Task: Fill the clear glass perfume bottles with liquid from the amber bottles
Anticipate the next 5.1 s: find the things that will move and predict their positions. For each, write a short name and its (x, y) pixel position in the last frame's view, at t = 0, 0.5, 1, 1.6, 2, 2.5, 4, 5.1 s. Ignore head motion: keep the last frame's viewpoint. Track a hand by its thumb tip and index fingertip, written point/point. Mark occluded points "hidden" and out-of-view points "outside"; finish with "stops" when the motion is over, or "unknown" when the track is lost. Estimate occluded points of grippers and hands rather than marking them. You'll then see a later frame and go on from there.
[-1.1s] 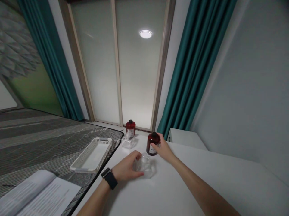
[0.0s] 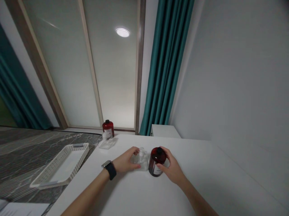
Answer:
amber bottle with white label: (157, 162) (160, 166) (155, 170) (139, 175) (135, 170) (129, 155) stops
clear square glass perfume bottle: (142, 160) (144, 156) (144, 156) (144, 156) (144, 156) (148, 163) (153, 169) (153, 170)
white pump top with dip tube: (142, 152) (144, 148) (144, 148) (144, 148) (144, 148) (149, 154) (155, 159) (154, 160)
small black screw cap: (159, 151) (162, 154) (158, 159) (141, 164) (136, 157) (129, 144) stops
left hand: (138, 167)/(139, 155) (140, 160)/(138, 149) (137, 162)/(138, 158) (143, 176)/(144, 159) (137, 167)/(138, 154) (130, 152)/(129, 142) (151, 180)/(148, 160) (148, 179)/(147, 162)
right hand: (158, 164)/(159, 148) (160, 167)/(163, 151) (162, 165)/(157, 155) (154, 170)/(151, 161) (152, 162)/(152, 148) (151, 167)/(155, 147) (153, 163)/(157, 147) (153, 167)/(155, 147)

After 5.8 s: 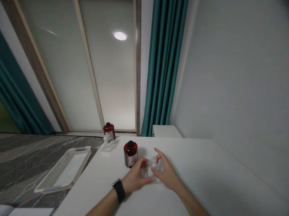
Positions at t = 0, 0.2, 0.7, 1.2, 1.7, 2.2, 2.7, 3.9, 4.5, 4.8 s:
white pump top with dip tube: (154, 162) (155, 163) (155, 162) (155, 163) (155, 162) (156, 159) (164, 152) (164, 151) (165, 151) (166, 150)
left hand: (151, 182)/(149, 164) (151, 182)/(150, 164) (151, 181)/(149, 158) (149, 174)/(148, 156) stops
right hand: (155, 169)/(155, 149) (154, 171)/(154, 150) (155, 169)/(155, 149) (155, 169)/(155, 149) (155, 168)/(156, 149) (156, 164)/(157, 148) (164, 156)/(168, 146) (166, 152)/(170, 146) stops

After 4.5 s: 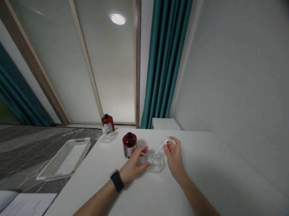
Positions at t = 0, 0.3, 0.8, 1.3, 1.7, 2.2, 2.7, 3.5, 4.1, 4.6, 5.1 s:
clear square glass perfume bottle: (154, 161) (153, 161) (154, 162) (154, 162) (154, 162) (154, 161) (154, 162) (154, 162) (154, 161) (155, 153) (155, 152)
white pump top with dip tube: (165, 143) (167, 142) (167, 142) (168, 147) (166, 147) (166, 150) (168, 146) (165, 146) stops
left hand: (148, 164)/(149, 149) (147, 164)/(148, 149) (147, 163)/(148, 148) (148, 163)/(149, 149) (148, 163)/(149, 149) (148, 163)/(150, 150) (148, 163)/(150, 151) (148, 163)/(150, 151) (147, 163)/(149, 150) (127, 152)/(131, 148) (127, 144)/(127, 135)
right hand: (165, 144)/(170, 138) (166, 143)/(171, 137) (166, 146)/(168, 137) (167, 147)/(166, 145) (166, 151)/(164, 145) (168, 156)/(163, 146) (167, 150)/(164, 142) (164, 150)/(163, 139) (157, 166)/(156, 141) (157, 155)/(160, 138) (158, 154)/(161, 138)

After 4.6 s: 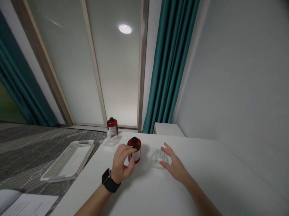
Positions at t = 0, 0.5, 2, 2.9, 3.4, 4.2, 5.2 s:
amber bottle with white label: (134, 150) (134, 150) (145, 166) stops
small black screw cap: (134, 139) (135, 139) (147, 154) stops
left hand: (133, 156)/(137, 152) (132, 148)/(132, 139) (146, 154)/(150, 150) (141, 151)/(143, 148) (141, 153)/(143, 144) (140, 154)/(143, 149) (141, 153)/(144, 154)
right hand: (161, 161)/(165, 143) (162, 160)/(165, 144) (148, 167)/(152, 146) (147, 169)/(154, 148) (150, 171)/(155, 148) (150, 172)/(150, 155) (150, 155)/(148, 152)

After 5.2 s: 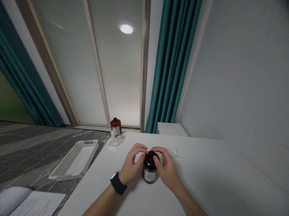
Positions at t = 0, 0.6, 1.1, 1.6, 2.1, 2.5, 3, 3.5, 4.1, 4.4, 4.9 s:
clear square glass perfume bottle: (167, 152) (167, 152) (167, 152) (167, 152) (167, 152) (167, 152) (167, 152) (167, 152) (167, 155) (166, 146) (142, 137)
small black screw cap: (151, 154) (151, 154) (151, 152) (152, 152) (143, 150) (133, 148) stops
left hand: (145, 153)/(149, 155) (146, 154)/(148, 158) (146, 155)/(149, 154) (152, 161)/(151, 151) (141, 153)/(144, 148) (134, 150)/(136, 147) (134, 150)/(135, 144) (146, 165)/(148, 147) (139, 150)/(146, 150) (140, 150)/(143, 146) (142, 153)/(133, 133)
right hand: (155, 155)/(153, 153) (154, 157)/(155, 154) (154, 156)/(153, 151) (154, 155)/(155, 157) (160, 157)/(156, 157) (163, 156)/(160, 154) (171, 152)/(169, 147) (174, 149)/(172, 144) (166, 160)/(165, 146) (167, 150)/(170, 137) (149, 145)/(148, 123)

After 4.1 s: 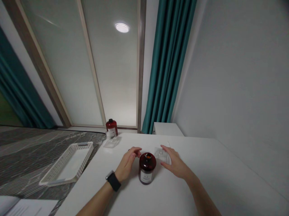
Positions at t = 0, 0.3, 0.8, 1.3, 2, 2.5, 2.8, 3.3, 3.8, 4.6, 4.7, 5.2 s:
amber bottle with white label: (147, 168) (147, 168) (147, 168) (147, 168) (147, 169) (159, 170) (161, 168) (163, 167) (163, 167) (162, 166) (163, 168) (165, 170)
clear square glass perfume bottle: (162, 157) (161, 148) (138, 142) (128, 142) (131, 143) (137, 150) (139, 151) (144, 157) (145, 163) (144, 164) (145, 165) (143, 168)
left hand: (135, 152)/(142, 151) (136, 152)/(139, 147) (138, 155)/(129, 135) (131, 148)/(124, 133) (132, 147)/(126, 136) (135, 152)/(131, 140) (136, 154)/(133, 141) (142, 162)/(139, 148) (142, 169)/(140, 152) (145, 170)/(142, 153) (145, 172)/(141, 154) (144, 177)/(140, 158)
right hand: (162, 161)/(161, 146) (163, 151)/(166, 137) (145, 146)/(143, 125) (142, 145)/(142, 128) (147, 167)/(153, 146) (160, 168)/(159, 155) (166, 163)/(161, 151) (164, 165)/(167, 149) (165, 167)/(167, 152) (157, 169)/(164, 151) (157, 170)/(164, 152) (161, 176)/(164, 155)

